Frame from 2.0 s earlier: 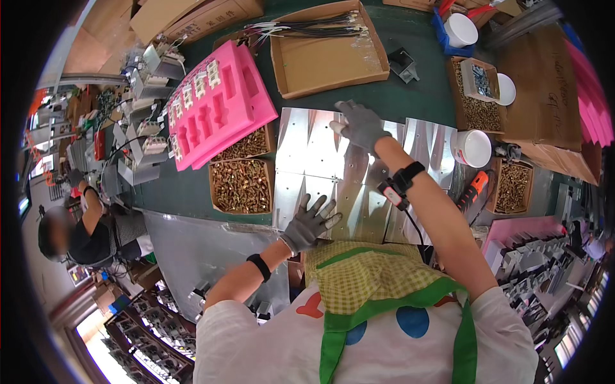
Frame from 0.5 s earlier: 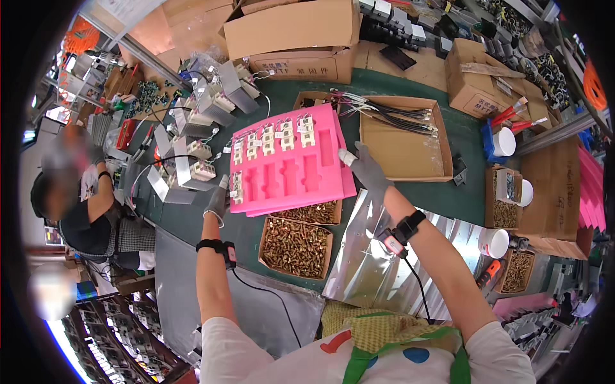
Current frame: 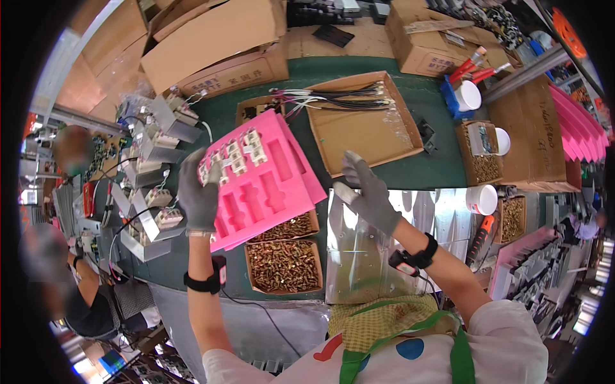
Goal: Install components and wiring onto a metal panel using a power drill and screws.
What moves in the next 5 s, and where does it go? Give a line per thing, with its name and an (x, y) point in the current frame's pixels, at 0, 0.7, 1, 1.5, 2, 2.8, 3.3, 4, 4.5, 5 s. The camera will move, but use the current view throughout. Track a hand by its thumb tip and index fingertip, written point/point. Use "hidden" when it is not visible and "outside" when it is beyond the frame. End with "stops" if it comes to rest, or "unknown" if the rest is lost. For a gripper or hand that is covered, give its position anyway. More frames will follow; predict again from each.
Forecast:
black sleeved sensor cable: hidden hidden (347, 80) (321, 45) (385, 195) (301, 241) (299, 233) (291, 221) (291, 226) (297, 217)
small metal clamp: hidden hidden hidden hidden hidden (411, 229) (383, 218) (368, 221) (357, 222) (356, 222)
left hand: (220, 166)/(207, 154) (336, 108)/(337, 104) (370, 78)/(376, 70) (362, 50)/(369, 39) (423, 201)/(454, 178) (303, 266)/(313, 239) (303, 249)/(313, 229) (303, 235)/(312, 217) (333, 230)/(338, 216) (349, 224)/(352, 216)
right hand: (333, 187)/(348, 154) (505, 213)/(512, 202) (477, 142)/(475, 129) (474, 131)/(473, 126) (460, 201)/(457, 197) (415, 224)/(412, 223) (390, 219)/(388, 211) (370, 219)/(373, 215) (362, 220)/(364, 218) (358, 222)/(362, 219)

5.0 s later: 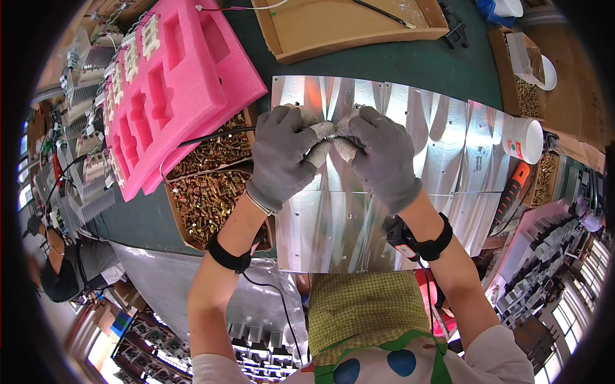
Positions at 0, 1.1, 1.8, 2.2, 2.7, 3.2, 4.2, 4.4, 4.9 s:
black sleeved sensor cable: (235, 131) (241, 129) (241, 129) (241, 129) (241, 129) (230, 139) (236, 138) (232, 139) (220, 143)
shiny aluminium plate: (327, 110) (327, 110) (327, 110) (326, 128) (326, 129) (331, 125) stops
shiny aluminium plate: (322, 232) (304, 224) (313, 227) (319, 223) (337, 223) (340, 231) stops
left hand: (323, 142)/(329, 128) (360, 269)/(388, 244) (375, 266)/(383, 228) (334, 263)/(273, 237) (359, 259)/(298, 238) (314, 154)/(316, 130) (322, 143)/(330, 129) (322, 146)/(332, 127) (317, 146)/(322, 132)
right hand: (340, 140)/(346, 134) (471, 245)/(457, 237) (450, 258)/(438, 256) (321, 91)/(325, 64) (303, 93)/(311, 78) (377, 139)/(377, 119) (348, 140)/(355, 134) (346, 140)/(352, 133) (496, 107)/(495, 94)

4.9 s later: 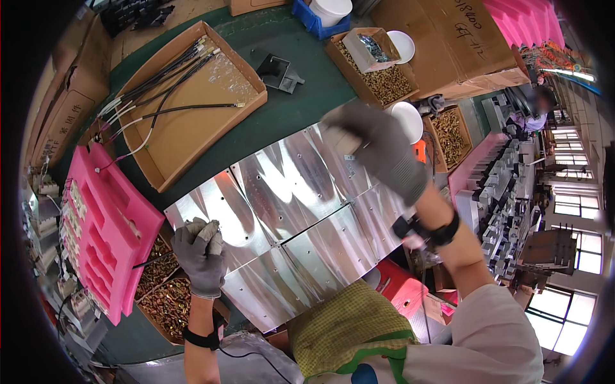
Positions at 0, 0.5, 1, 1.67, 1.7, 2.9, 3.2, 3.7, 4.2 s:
orange and black power drill: (420, 154) (420, 154) (420, 154) (419, 168) (418, 167) (439, 186) (430, 178) (246, 199) (239, 191)
black sleeved sensor cable: (156, 259) (159, 257) (155, 262) (152, 260) (151, 259) (160, 253) (164, 251) stops
left hand: (218, 235)/(215, 225) (217, 235)/(214, 225) (208, 236)/(210, 226) (213, 236)/(211, 225) (214, 235)/(212, 224) (220, 229)/(217, 218) (223, 228)/(220, 219) (228, 231)/(225, 220) (230, 232)/(226, 222)
right hand: (330, 130)/(326, 118) (398, 93)/(392, 85) (401, 80)/(397, 80) (414, 185)/(426, 166) (413, 188)/(427, 168) (409, 216)/(392, 173) (435, 241)/(412, 168) (242, 272)/(196, 203) (239, 268)/(195, 205)

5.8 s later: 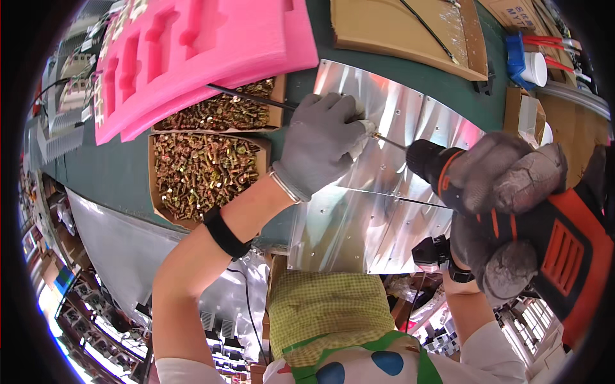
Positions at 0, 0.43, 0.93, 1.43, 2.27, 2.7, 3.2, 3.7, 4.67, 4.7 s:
orange and black power drill: (533, 226) (532, 232) (562, 227) (568, 232) (553, 270) (489, 230) (499, 227) stops
black sleeved sensor cable: (255, 99) (262, 88) (264, 89) (264, 89) (273, 159) (281, 144) stops
black sleeved sensor cable: (411, 12) (411, 12) (411, 12) (411, 12) (411, 12) (411, 12) outside hidden (255, 207) (255, 207)
small metal clamp: (486, 177) (486, 177) (486, 177) (486, 177) (486, 177) (486, 177) (486, 177) (483, 173) (476, 167) (478, 167)
left hand: (361, 135)/(369, 125) (369, 131)/(371, 122) (366, 132)/(375, 122) (364, 133)/(372, 121) (314, 162)/(302, 138) (344, 89)/(364, 54) outside unknown
right hand: (506, 290)/(530, 197) (506, 257)/(535, 121) (477, 260)/(496, 156) (513, 235)/(510, 133) (541, 260)/(542, 253) (477, 232)/(492, 227) (514, 238)/(529, 231) (477, 173)/(482, 158) (479, 165)/(483, 160) (481, 167)/(484, 160)

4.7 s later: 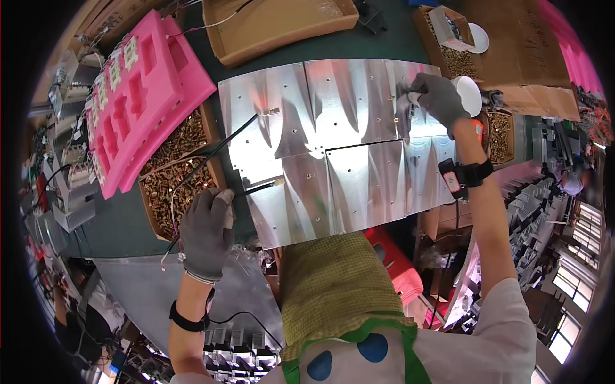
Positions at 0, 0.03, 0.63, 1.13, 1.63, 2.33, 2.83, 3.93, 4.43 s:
orange and black power drill: (478, 130) (478, 130) (478, 130) (478, 130) (478, 130) (478, 130) (478, 130) (548, 170) (513, 127)
black sleeved sensor cable: (213, 204) (213, 203) (225, 224) (226, 222) (232, 216) stops
small metal clamp: (407, 97) (409, 96) (326, 190) (318, 194) (297, 199) stops
left hand: (226, 208)/(226, 194) (227, 208)/(227, 193) (242, 229)/(246, 208) (240, 232)/(248, 207) (253, 222)/(258, 197) (290, 208)/(295, 193) (289, 207)/(289, 197) stops
right hand: (412, 95)/(415, 88) (415, 95)/(416, 87) (330, 187)/(334, 181) (332, 197)/(328, 186) (310, 200)/(307, 190) (305, 201)/(304, 190) (315, 201)/(314, 186) (535, 171)/(535, 145) (498, 130)/(487, 107)

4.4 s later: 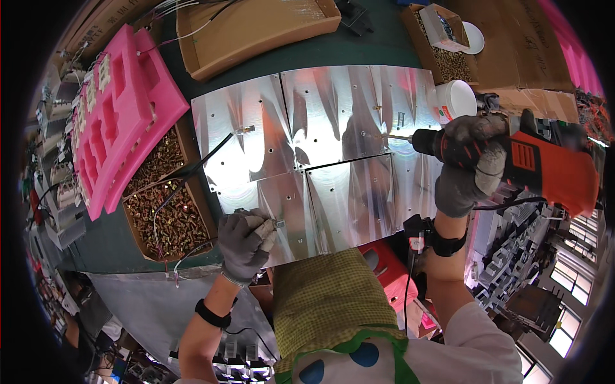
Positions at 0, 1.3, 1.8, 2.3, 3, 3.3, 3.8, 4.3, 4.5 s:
orange and black power drill: (519, 158) (259, 277) (251, 282) (228, 284) (236, 289) (243, 287) (235, 283) (236, 289) (268, 244)
right hand: (500, 156)/(487, 126) (350, 290)/(328, 192) (348, 297)/(329, 192) (330, 302)/(315, 188) (335, 315)/(333, 187) (337, 323)/(342, 194) (327, 329)/(343, 189) (310, 301)/(325, 158) (372, 312)/(374, 215)

